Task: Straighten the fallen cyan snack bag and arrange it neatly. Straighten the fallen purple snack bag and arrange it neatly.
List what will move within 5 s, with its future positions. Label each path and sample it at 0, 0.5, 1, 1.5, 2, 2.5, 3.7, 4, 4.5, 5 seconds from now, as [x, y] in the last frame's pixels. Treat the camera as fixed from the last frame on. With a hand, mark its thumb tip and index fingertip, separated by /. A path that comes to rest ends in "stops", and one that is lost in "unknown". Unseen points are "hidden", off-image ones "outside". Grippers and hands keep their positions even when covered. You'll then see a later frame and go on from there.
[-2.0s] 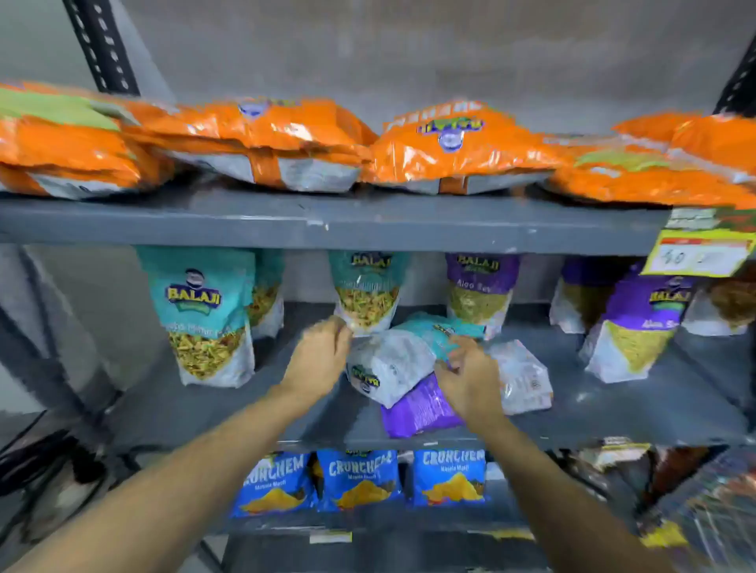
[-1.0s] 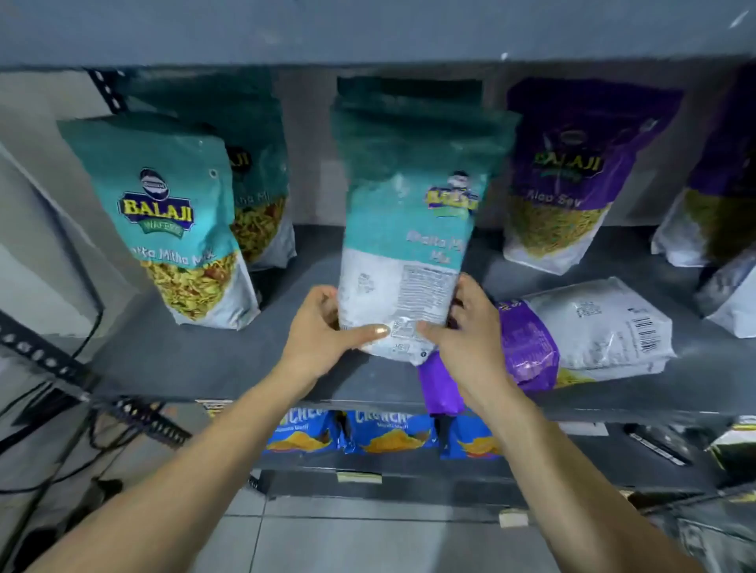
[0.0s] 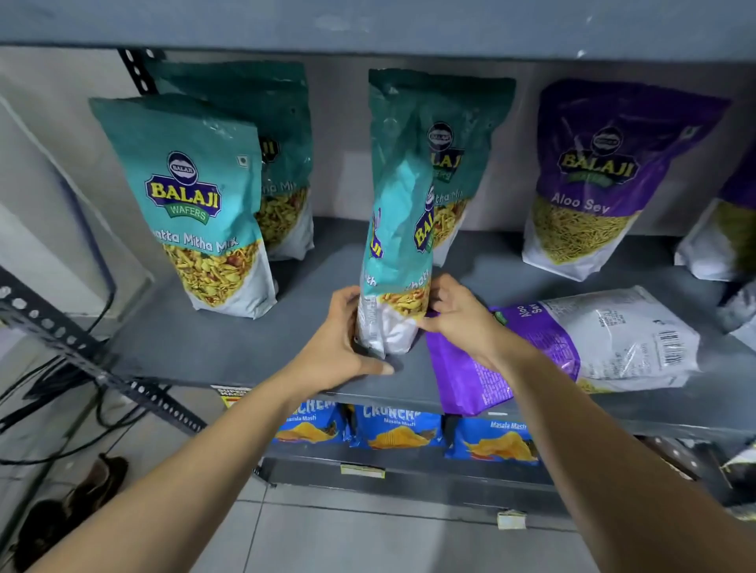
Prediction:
cyan Balaji Khatta Mitha snack bag: [399, 236] [397, 231] [391, 234] [365, 231] stops
purple Balaji Aloo Sev snack bag: [567, 348] [567, 348] [567, 348] [558, 352] [576, 284] [610, 244] [578, 256] [591, 239] [623, 242] [625, 256]
left hand: [389, 373]/[369, 300] [353, 307]/[366, 284] [349, 205]/[297, 190] [596, 369]/[605, 405] [601, 311]/[596, 342] [563, 249]/[568, 238] [562, 363]/[556, 311] [531, 329]/[530, 302] [598, 185]/[569, 171] [613, 357]/[567, 307]
right hand: [417, 326]/[415, 297] [399, 325]/[413, 277] [482, 164]/[473, 162] [577, 323]/[586, 317] [629, 313]/[596, 288] [657, 263]/[645, 243] [599, 341]/[594, 278] [603, 342]/[592, 292] [718, 190]/[710, 172] [638, 361]/[641, 318]

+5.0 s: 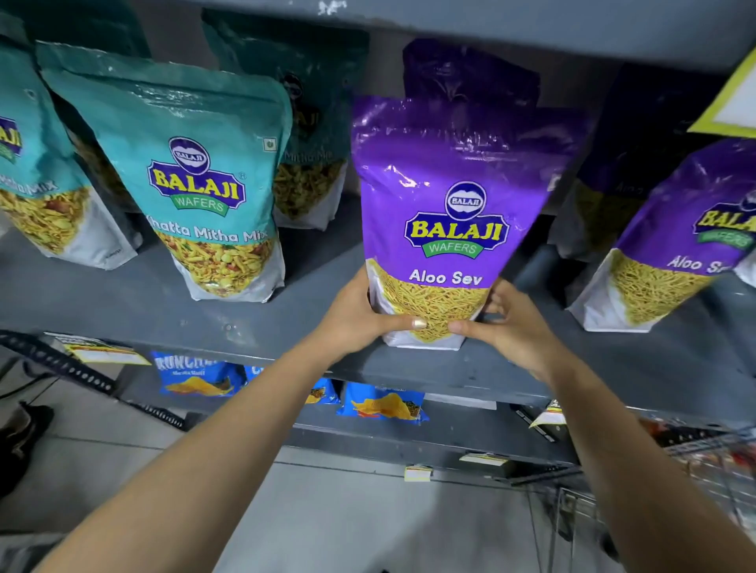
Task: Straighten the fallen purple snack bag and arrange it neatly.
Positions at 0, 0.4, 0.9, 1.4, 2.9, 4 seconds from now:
purple Balaji Aloo Sev snack bag: [451, 227] [467, 251] [473, 253] [478, 265] stops
left hand: [422, 322]/[401, 274] [429, 349]/[409, 297] [415, 340]/[385, 295] [605, 350]/[579, 316] [435, 389]/[417, 387] [275, 338]/[259, 324]
right hand: [450, 328]/[461, 288] [458, 355]/[470, 308] [491, 367]/[516, 302] [640, 348]/[690, 308] [534, 382]/[563, 341] [413, 396]/[435, 398]

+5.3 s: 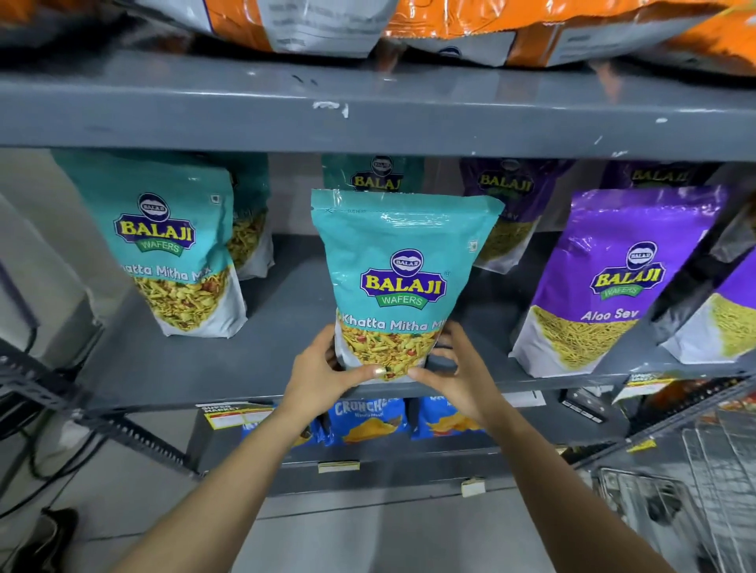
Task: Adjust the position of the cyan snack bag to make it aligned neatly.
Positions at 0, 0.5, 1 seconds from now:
cyan Balaji Khatta Mitha snack bag: [165, 242] [165, 242] [170, 266]
left hand: [381, 371]/[360, 331] [182, 332]/[135, 320] [181, 347]/[148, 323]
right hand: [408, 373]/[428, 326] [255, 373]/[266, 343] [206, 357]/[229, 323]

